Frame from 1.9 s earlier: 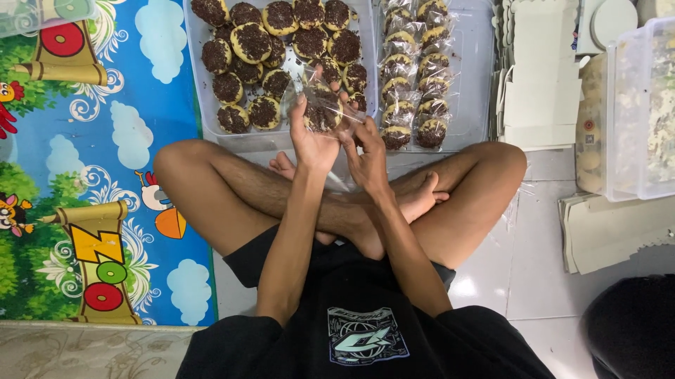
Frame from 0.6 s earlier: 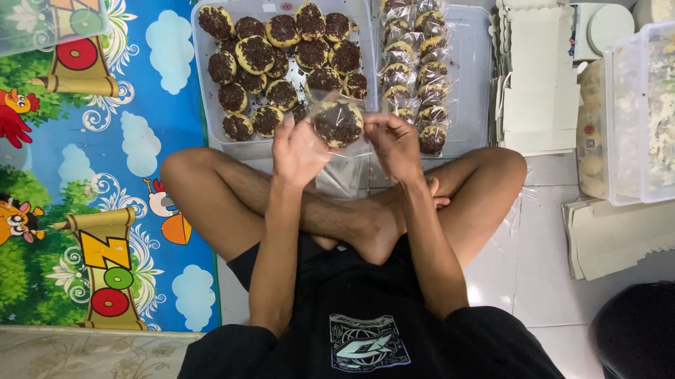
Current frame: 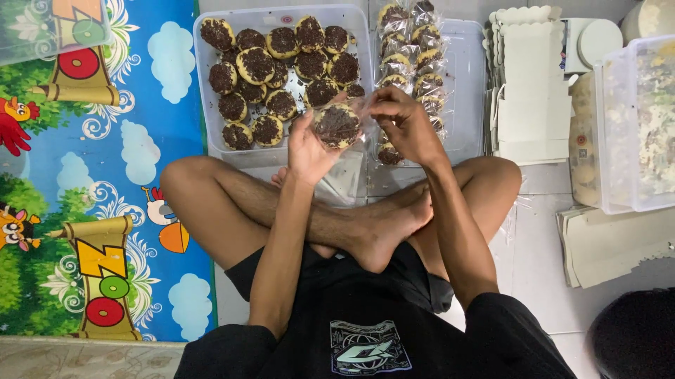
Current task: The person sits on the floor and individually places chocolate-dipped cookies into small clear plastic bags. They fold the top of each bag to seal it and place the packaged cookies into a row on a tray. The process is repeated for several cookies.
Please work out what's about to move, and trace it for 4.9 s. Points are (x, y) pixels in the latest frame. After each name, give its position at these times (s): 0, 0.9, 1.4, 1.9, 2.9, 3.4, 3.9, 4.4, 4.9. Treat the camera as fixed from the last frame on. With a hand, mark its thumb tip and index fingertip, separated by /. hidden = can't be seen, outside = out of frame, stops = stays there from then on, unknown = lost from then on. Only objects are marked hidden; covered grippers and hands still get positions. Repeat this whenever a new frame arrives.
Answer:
chocolate cookie in clear bag: (337, 125) (333, 125) (349, 128) (349, 127) (333, 129) (320, 133) (282, 139) (277, 145) (287, 150)
left hand: (311, 109)/(343, 95) (306, 113)/(316, 94) (312, 117)/(324, 98) (313, 109)/(315, 91) (310, 103)/(316, 98) (292, 109)/(297, 107) (256, 120)/(261, 116) (248, 129)/(253, 128) (262, 134)/(266, 132)
right hand: (379, 121)/(362, 112) (357, 118)/(372, 97) (373, 109)/(387, 95) (374, 109)/(386, 96) (370, 111)/(388, 79) (358, 120)/(371, 85) (347, 122)/(353, 90) (368, 143)/(361, 115) (385, 165)/(376, 130)

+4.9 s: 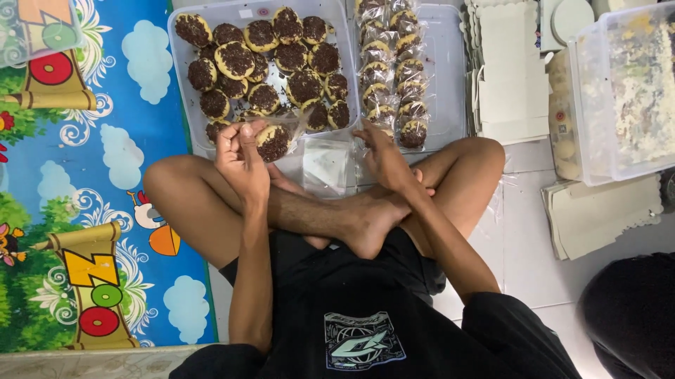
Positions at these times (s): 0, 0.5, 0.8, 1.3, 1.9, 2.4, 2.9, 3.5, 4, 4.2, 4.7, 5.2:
chocolate cookie in clear bag: (272, 142) (282, 147) (285, 145) (295, 147) (309, 159) (330, 174) (331, 173) (334, 177) (342, 166) (346, 162) (345, 164) (335, 159)
left hand: (245, 127)/(250, 126) (256, 130)/(260, 130) (260, 128)/(265, 128) (272, 130)/(276, 129) (296, 146)/(300, 146) (327, 163)/(331, 164) (330, 166)/(331, 166) (331, 168)/(334, 166) (335, 153)/(337, 151) (342, 151)/(343, 145) (342, 156)/(346, 152) (328, 147)/(330, 144)
right hand: (371, 153)/(360, 119) (373, 134)/(358, 90) (368, 124)/(347, 100) (376, 134)/(361, 111) (358, 170)/(352, 158) (342, 176)/(342, 147) (334, 169)/(333, 167) (339, 179)/(348, 173) (350, 167)/(354, 162) (352, 161)/(348, 153) (347, 169)/(339, 152) (340, 160)/(333, 150)

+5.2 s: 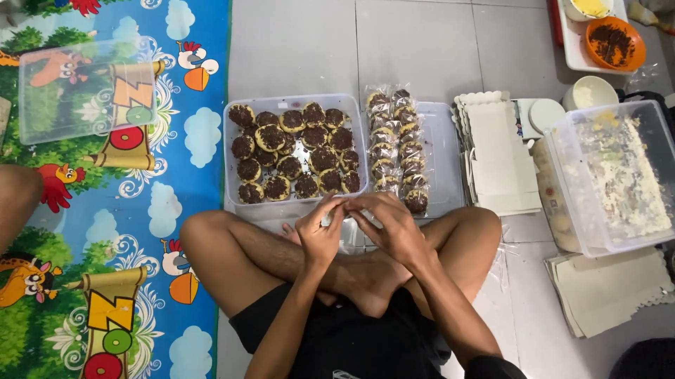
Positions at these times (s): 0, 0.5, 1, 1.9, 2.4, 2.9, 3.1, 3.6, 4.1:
chocolate cookie in clear bag: (347, 212) (353, 210) (352, 206) (346, 206) (338, 210) (319, 206) (316, 203) (319, 213) (329, 222)
thin clear adhesive backing strip: hidden hidden hidden hidden (367, 196) (388, 187) (396, 184) (472, 217) (509, 247)
left hand: (341, 203)/(343, 201) (348, 200)/(350, 197) (347, 195)/(347, 194) (345, 199)/(346, 199) (326, 200)/(327, 198) (300, 196)/(300, 194) (295, 197)/(293, 197) (310, 208)/(307, 211) (320, 219)/(320, 218)
right hand: (351, 212)/(346, 203) (358, 212)/(359, 175) (367, 196)/(358, 165) (357, 203)/(361, 184) (378, 194)/(393, 187) (416, 180)/(432, 170) (426, 176)/(440, 169) (493, 197)/(511, 202) (512, 235)/(513, 233)

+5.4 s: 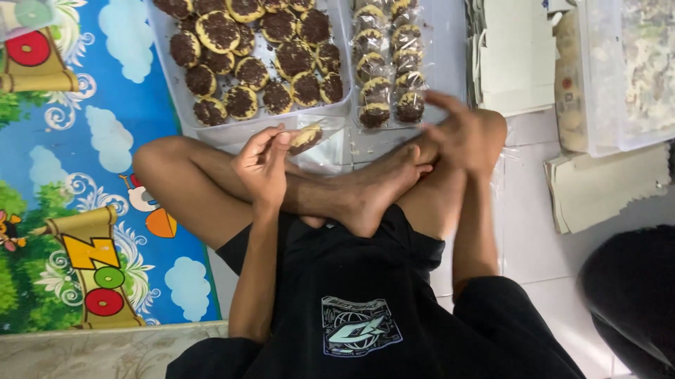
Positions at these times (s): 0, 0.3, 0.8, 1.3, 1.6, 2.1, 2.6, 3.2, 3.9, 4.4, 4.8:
chocolate cookie in clear bag: (305, 139) (309, 137) (314, 136) (323, 149) (314, 147) (318, 137) (313, 136) (312, 129) (321, 133) stops
left hand: (285, 132)/(284, 132) (280, 128)/(279, 124) (276, 122)/(275, 117) (309, 146)/(305, 133) (300, 138)/(302, 136) (306, 130)/(308, 128) (299, 127)/(303, 127) (298, 129)/(301, 126) (305, 127)/(306, 134) (302, 133)/(303, 135) (301, 135)/(303, 140)
right hand: (421, 124)/(425, 91) (332, 144)/(322, 104) (332, 112)/(328, 106) (336, 130)/(330, 126) (333, 134)/(330, 123) (334, 121)/(327, 122) (337, 125)/(330, 122) (336, 125)/(335, 127) (343, 124)/(342, 127) (343, 128)/(341, 132) (343, 128)/(341, 134)

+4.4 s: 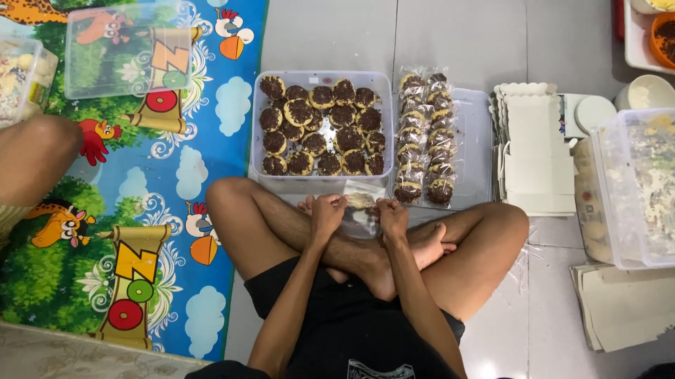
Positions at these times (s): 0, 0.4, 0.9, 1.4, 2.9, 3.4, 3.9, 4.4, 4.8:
left hand: (345, 196)/(345, 199) (343, 198)/(344, 203) (344, 204)/(343, 217) (346, 209)/(343, 213) (350, 211)/(353, 206) (349, 219)/(347, 206) (357, 218)/(351, 204) (343, 222)/(342, 199) (344, 212)/(349, 206)
right hand: (380, 199)/(377, 202) (380, 199)/(377, 204) (378, 206)/(378, 212) (375, 208)/(377, 211) (374, 213)/(374, 210) stops

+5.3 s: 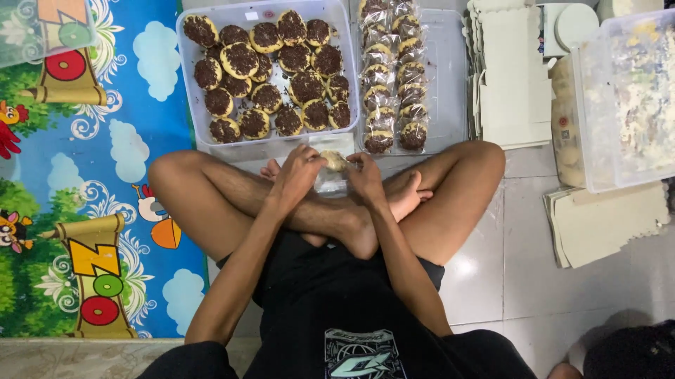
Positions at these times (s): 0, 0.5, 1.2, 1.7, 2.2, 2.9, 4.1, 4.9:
chocolate cookie in clear bag: (333, 161) (388, 164) (430, 144) (425, 137) (416, 143) stops
chocolate cookie in clear bag: (412, 136) (412, 136) (417, 114) (415, 123) stops
left hand: (319, 166)/(323, 168) (387, 154)/(389, 157) (404, 121)/(406, 122) (407, 112)/(412, 115) (415, 111)/(414, 116) (417, 111)/(418, 105) (403, 154)/(402, 151) (414, 146)/(423, 140)
right hand: (348, 167)/(347, 159) (364, 173)/(376, 157) (417, 156)/(433, 142) (415, 145)/(422, 133) (424, 153)/(420, 138) (416, 154)/(431, 135) (426, 150)/(439, 119) (428, 110)/(432, 98)

